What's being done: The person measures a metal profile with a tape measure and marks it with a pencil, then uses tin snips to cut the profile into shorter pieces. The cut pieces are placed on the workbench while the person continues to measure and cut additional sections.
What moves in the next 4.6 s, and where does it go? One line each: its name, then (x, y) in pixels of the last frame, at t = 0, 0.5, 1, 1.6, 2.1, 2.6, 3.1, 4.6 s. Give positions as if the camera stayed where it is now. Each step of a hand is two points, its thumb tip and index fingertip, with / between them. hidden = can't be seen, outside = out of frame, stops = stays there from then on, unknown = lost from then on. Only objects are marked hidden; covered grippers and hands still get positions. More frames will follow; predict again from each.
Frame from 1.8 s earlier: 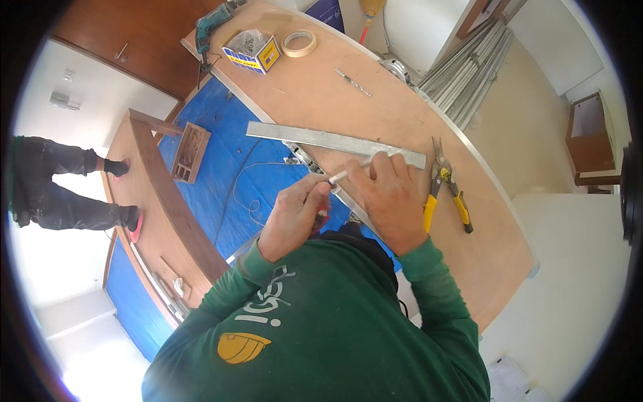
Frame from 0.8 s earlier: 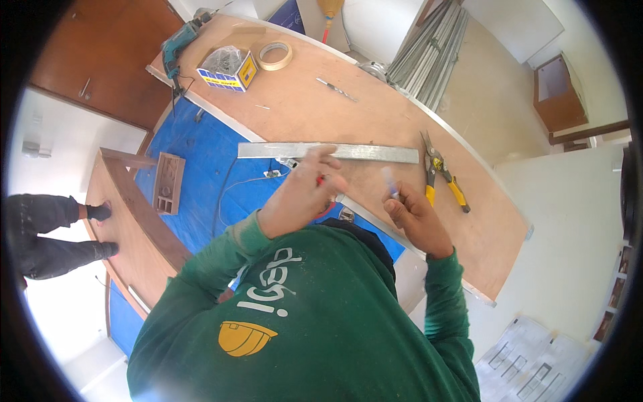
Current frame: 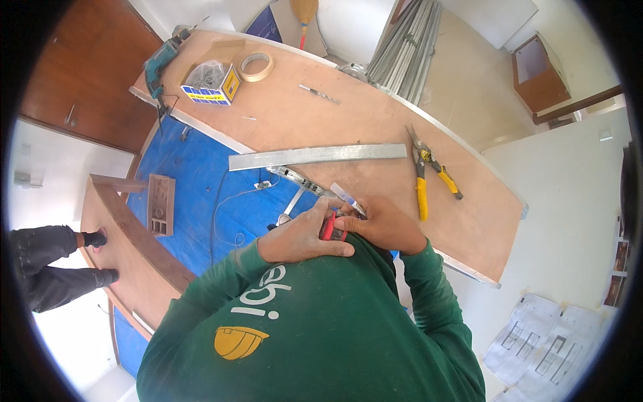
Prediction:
white marker pen with blue end: (348, 200) (440, 167) (452, 166) (372, 153) (375, 150) (379, 150) (403, 143) (383, 134)
red tape measure: (334, 228) (209, 189) (220, 163) (221, 163) (216, 166) (216, 163) (212, 164) (218, 164)
left hand: (353, 254)/(345, 205) (224, 188)/(222, 187) (234, 163)/(226, 166) (232, 165)/(222, 166) (227, 168)/(224, 162) (227, 161)/(225, 165) (225, 160)/(224, 161) (229, 166)/(229, 165)
right hand: (338, 223)/(345, 215) (423, 163)/(422, 173) (435, 165)/(437, 167) (369, 163)/(378, 143) (373, 161)/(378, 147) (376, 160)/(379, 146) (420, 112)/(376, 123) (395, 118)/(367, 126)

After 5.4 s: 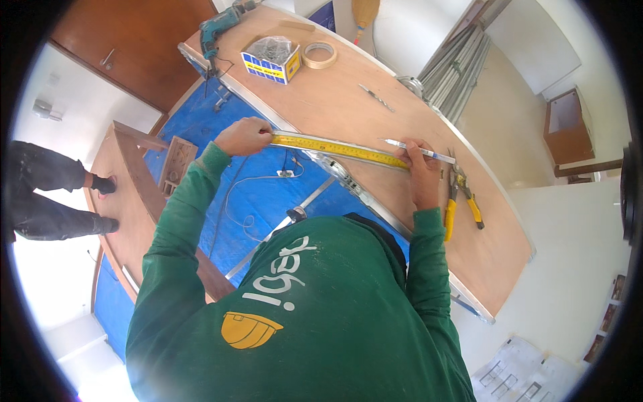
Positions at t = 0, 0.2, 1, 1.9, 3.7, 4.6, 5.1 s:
white marker pen with blue end: (420, 151) (426, 155) (417, 153) (402, 144) (469, 176) (378, 143) (361, 123)
red tape measure: (259, 137) (258, 136) (255, 138) (255, 139) (346, 109) (335, 104) (335, 104)
left hand: (270, 137)/(267, 140) (268, 137)/(265, 140) (266, 137)/(263, 140) (268, 138)/(265, 140) (358, 115)/(353, 84) (316, 65)/(320, 68) (271, 157)/(275, 150)
right hand: (411, 143)/(401, 141) (418, 147)/(409, 143) (386, 151)/(384, 148) (372, 147)/(375, 149) (447, 160)/(441, 160) (365, 159)/(367, 151) (344, 133)/(337, 126)

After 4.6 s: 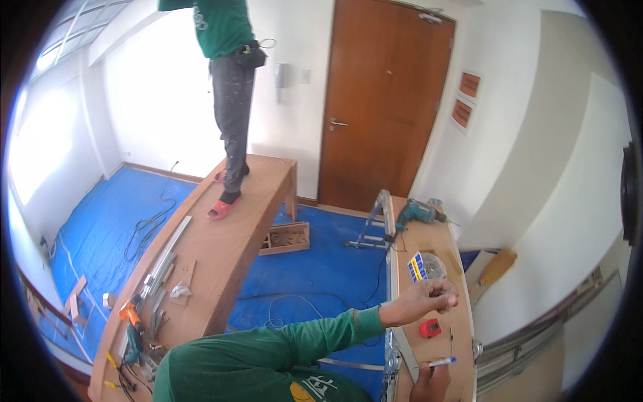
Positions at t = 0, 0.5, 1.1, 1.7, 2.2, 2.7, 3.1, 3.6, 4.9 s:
white marker pen with blue end: (438, 363) (445, 346) (425, 351) (425, 359) (414, 378) (438, 303) stops
silver metal profile: (406, 354) (406, 354) (406, 354) (406, 354) (406, 354) (406, 354) (406, 354) (402, 353) (278, 385)
left hand: (455, 305)/(453, 306) (389, 324)/(390, 322) (402, 337)/(397, 341) (407, 348)/(397, 353) (407, 369)/(406, 364) (427, 302)/(430, 297) (407, 346)/(425, 338) (386, 332)/(400, 330) (264, 400)/(266, 380)
right hand: (422, 366)/(425, 364) (431, 345)/(431, 340) (405, 346)/(406, 341) (405, 365)/(415, 348) (422, 386)/(420, 385) outside outside outside outside

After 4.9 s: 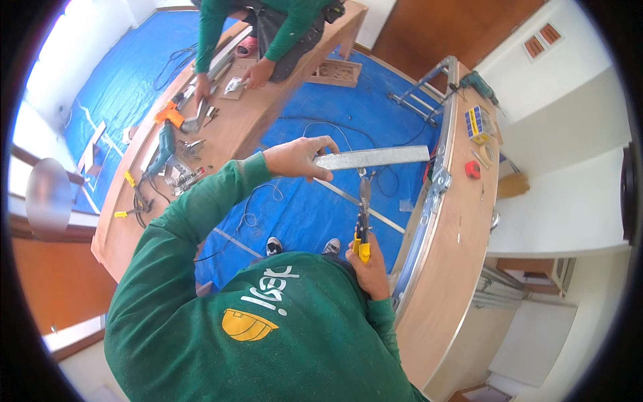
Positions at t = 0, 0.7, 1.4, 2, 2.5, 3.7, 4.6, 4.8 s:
silver metal profile: (352, 160) (366, 156) (365, 161) (366, 169) (366, 141) (365, 174) (369, 142) (375, 143)
yellow-handled tin snips: (364, 219) (360, 211) (357, 212) (358, 214) (363, 184) (361, 207) (401, 204) (408, 187)
left hand: (334, 176)/(335, 158) (345, 179)/(335, 162) (345, 182)/(331, 170) (348, 198)/(337, 171) (353, 169)/(340, 147) (342, 183)/(340, 176) (372, 170)/(357, 163) (388, 181)/(379, 172)
right hand: (349, 252)/(356, 233) (352, 244)/(361, 210) (348, 243)/(355, 225) (343, 235)/(350, 239) (350, 207)/(356, 213) (356, 221)/(356, 226) (365, 224)/(371, 221) (370, 214)/(383, 200)

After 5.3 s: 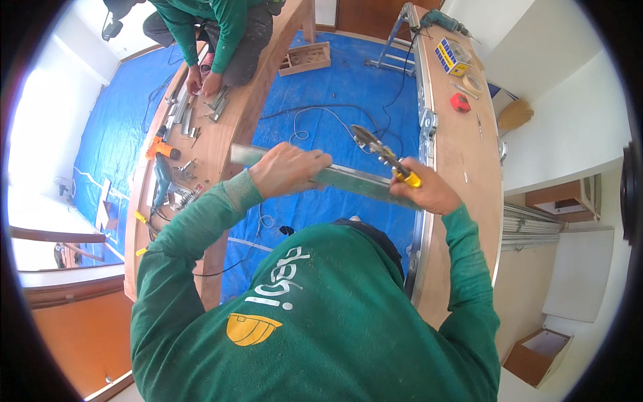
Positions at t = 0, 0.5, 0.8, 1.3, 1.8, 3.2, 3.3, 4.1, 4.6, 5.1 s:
silver metal profile: (330, 174) (347, 126) (342, 125) (348, 128) (353, 129) (354, 137) (351, 142) (359, 137) (342, 117) (378, 123)
yellow-handled tin snips: (386, 157) (358, 184) (355, 171) (353, 170) (356, 172) (361, 173) (359, 177) (360, 174) (382, 185) (477, 220)
left hand: (320, 191)/(322, 163) (337, 160)/(316, 147) (333, 151)/(315, 147) (339, 150)/(318, 149) (344, 154)/(322, 151) (336, 164)/(332, 155) (333, 166)/(329, 158) (334, 159)/(333, 150) (330, 149)/(321, 141) (358, 143)/(354, 129)
right hand: (396, 187)/(399, 170) (362, 206)/(370, 190) (359, 200)/(368, 183) (356, 200)/(367, 183) (358, 208)/(369, 191) (356, 196)/(363, 201) (355, 197)/(364, 204) (357, 191)/(359, 199) (376, 218)/(389, 211) (456, 246)/(485, 238)

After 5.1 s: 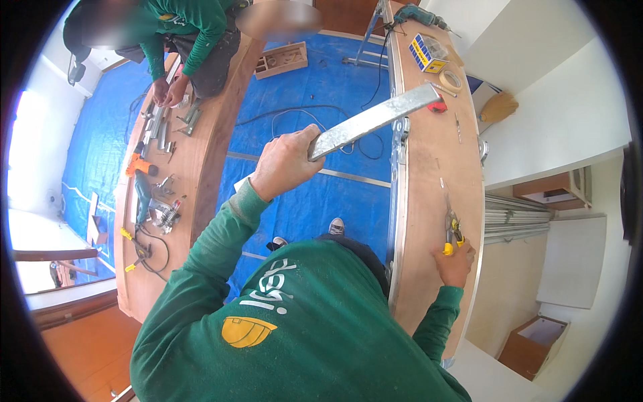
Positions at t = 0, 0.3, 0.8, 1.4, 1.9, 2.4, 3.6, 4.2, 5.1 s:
silver metal profile: (340, 136) (345, 155) (355, 114) (324, 139) (308, 194) (306, 188) (296, 199) (295, 203) (219, 177)
yellow-handled tin snips: (452, 227) (448, 258) stops
left hand: (319, 158)/(314, 144) (337, 172)/(330, 155) (330, 222)/(322, 170) (195, 118)/(215, 131) (287, 92)/(300, 117) (208, 128)/(238, 149) (237, 119)/(267, 145) (238, 121)/(262, 152) (141, 170)/(173, 173)
right hand: (434, 250)/(465, 241) (447, 204)/(469, 182) (483, 82)/(472, 100) (427, 72)/(421, 92) (312, 111)/(311, 126) (345, 104)/(343, 121) (293, 135)/(306, 145) (341, 116)/(331, 138) (471, 119)/(457, 133)

